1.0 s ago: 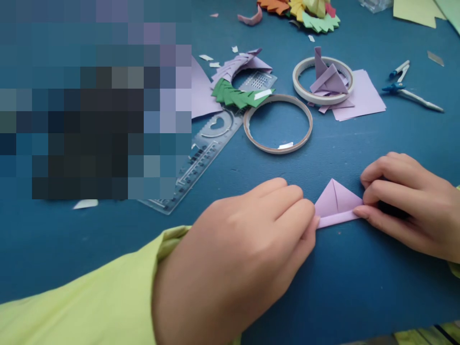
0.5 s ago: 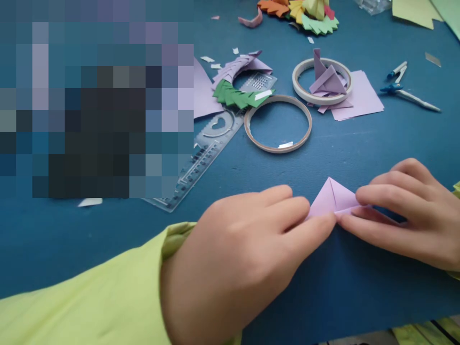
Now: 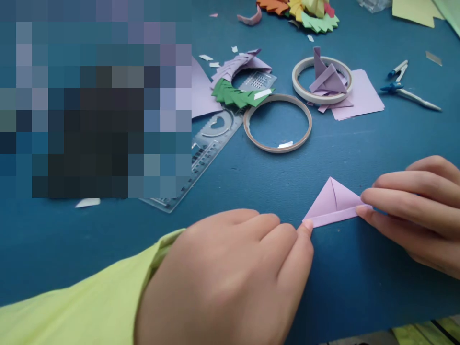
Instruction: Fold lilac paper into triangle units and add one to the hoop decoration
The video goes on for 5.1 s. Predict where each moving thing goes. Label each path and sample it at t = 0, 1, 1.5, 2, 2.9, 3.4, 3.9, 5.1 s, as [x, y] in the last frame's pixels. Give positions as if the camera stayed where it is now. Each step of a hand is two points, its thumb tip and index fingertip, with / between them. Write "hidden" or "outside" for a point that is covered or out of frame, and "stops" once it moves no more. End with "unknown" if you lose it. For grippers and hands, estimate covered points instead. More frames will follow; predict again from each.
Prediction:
folded lilac paper triangle: [333, 204] [330, 200] [330, 198] [322, 194] [317, 190] [321, 193] [323, 191] [355, 250]
left hand: [302, 249]/[299, 256] [309, 259]/[330, 228] [316, 229]/[327, 216] unknown
right hand: [388, 222]/[362, 223] [362, 210]/[351, 205] [359, 199]/[351, 199] [357, 192]/[349, 191] [358, 232]/[329, 212] [359, 228]/[338, 209] [356, 204]/[346, 196] [359, 240]/[384, 254]

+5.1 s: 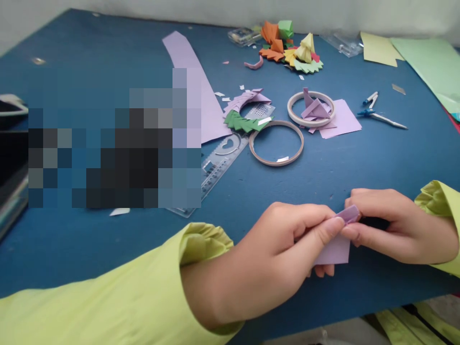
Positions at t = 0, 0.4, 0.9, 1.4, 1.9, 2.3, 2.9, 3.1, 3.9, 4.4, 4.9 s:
folded lilac paper triangle: [338, 240] [332, 271] [339, 209] [331, 200] [328, 198] [329, 198] [327, 199] [327, 196] [330, 198] [328, 198] [327, 193]
left hand: [345, 221]/[337, 267] [343, 230]/[328, 274] [318, 206]/[310, 256] [313, 208]/[310, 197] [314, 221]/[300, 229] [316, 217]/[303, 222] [314, 223]/[309, 215] [315, 220]/[312, 214] [312, 220]/[310, 217] [313, 228]/[312, 212] [308, 203]/[301, 218]
right hand: [341, 232]/[362, 243] [341, 243]/[368, 260] [345, 208]/[352, 220] [344, 199]/[352, 204] [344, 195]/[352, 196] [352, 212]/[343, 200] [347, 220]/[334, 198] [345, 233]/[330, 205] [359, 226]/[351, 199] [354, 212]/[353, 214] [351, 199]/[348, 201]

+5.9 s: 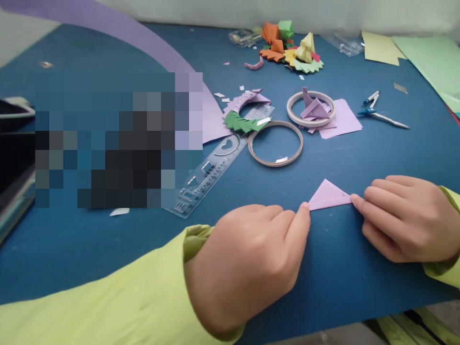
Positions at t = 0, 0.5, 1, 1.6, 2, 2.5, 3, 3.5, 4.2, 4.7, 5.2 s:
folded lilac paper triangle: [328, 196] [326, 196] [360, 240] [357, 230] [372, 245] hidden [350, 234] [345, 231] [356, 235] [362, 240] [362, 235]
left hand: [302, 223]/[304, 214] [309, 225]/[310, 210] [341, 240]/[332, 255] [345, 237]/[337, 266] [348, 234]/[351, 281] [366, 253]/[355, 278] [336, 231]/[341, 233] [335, 228]/[347, 244] [338, 235]/[349, 243] [340, 240]/[347, 244] [335, 235]/[344, 240]
right hand: [355, 214]/[360, 219] [349, 213]/[341, 202] [359, 236]/[356, 244] [354, 226]/[354, 233] [372, 244]/[351, 230] [362, 249]/[340, 213] [365, 222]/[355, 226] [357, 225]/[354, 232] [353, 229]/[360, 239] [352, 230]/[366, 241] [349, 226]/[363, 234]

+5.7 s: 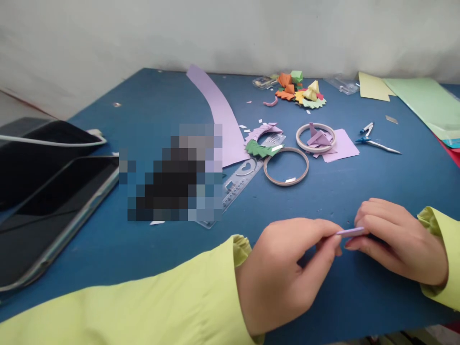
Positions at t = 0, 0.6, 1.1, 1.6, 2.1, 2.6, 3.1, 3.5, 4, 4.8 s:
folded lilac paper triangle: [351, 232] [341, 211] [331, 160] [313, 137] [307, 138] [303, 135] [298, 133] stops
square lilac paper sheet: [342, 146] [342, 146] [342, 146] [342, 146] [342, 147] [341, 144] [344, 149] [331, 216] [342, 173] [322, 234]
left hand: [336, 239]/[350, 248] [330, 217]/[341, 236] [313, 174]/[306, 194] [307, 145]/[302, 136] [302, 142]/[293, 135] [319, 154]/[308, 160] [313, 161]/[301, 167] [330, 247]/[324, 240] [285, 171]/[298, 190] [286, 176]/[300, 194]
right hand: [351, 241]/[359, 244] [354, 227]/[359, 235] [368, 205]/[368, 226] [347, 160]/[344, 144] [343, 161]/[341, 151] [338, 165]/[334, 151] [361, 163]/[350, 166] [364, 245]/[340, 237] [355, 172]/[351, 180] [350, 224]/[325, 229]

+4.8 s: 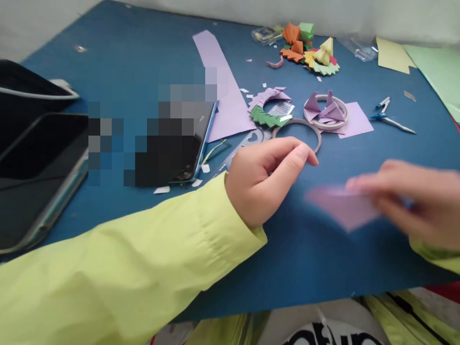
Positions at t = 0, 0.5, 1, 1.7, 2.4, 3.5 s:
square lilac paper sheet: [345, 206] [358, 177] [345, 197] [330, 218] [339, 220] [342, 192]
left hand: [304, 146]/[317, 168] [302, 166]/[317, 178] [306, 169]/[318, 181] [312, 184]/[320, 193] [330, 203]/[320, 201] [336, 198]/[326, 224]
right hand: [369, 199]/[341, 203] [379, 204]/[355, 183] unknown

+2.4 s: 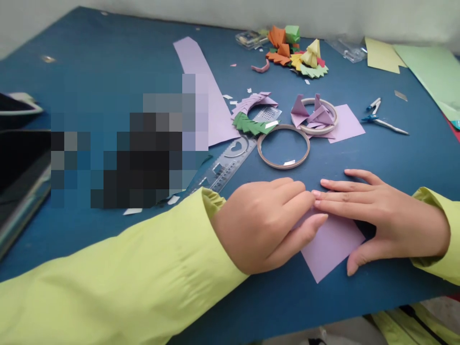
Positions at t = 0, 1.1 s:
square lilac paper sheet: [328, 240] [322, 210]
left hand: [320, 217]/[311, 212] [325, 213]/[316, 244]
right hand: [344, 275]/[314, 205] [344, 238]/[346, 237]

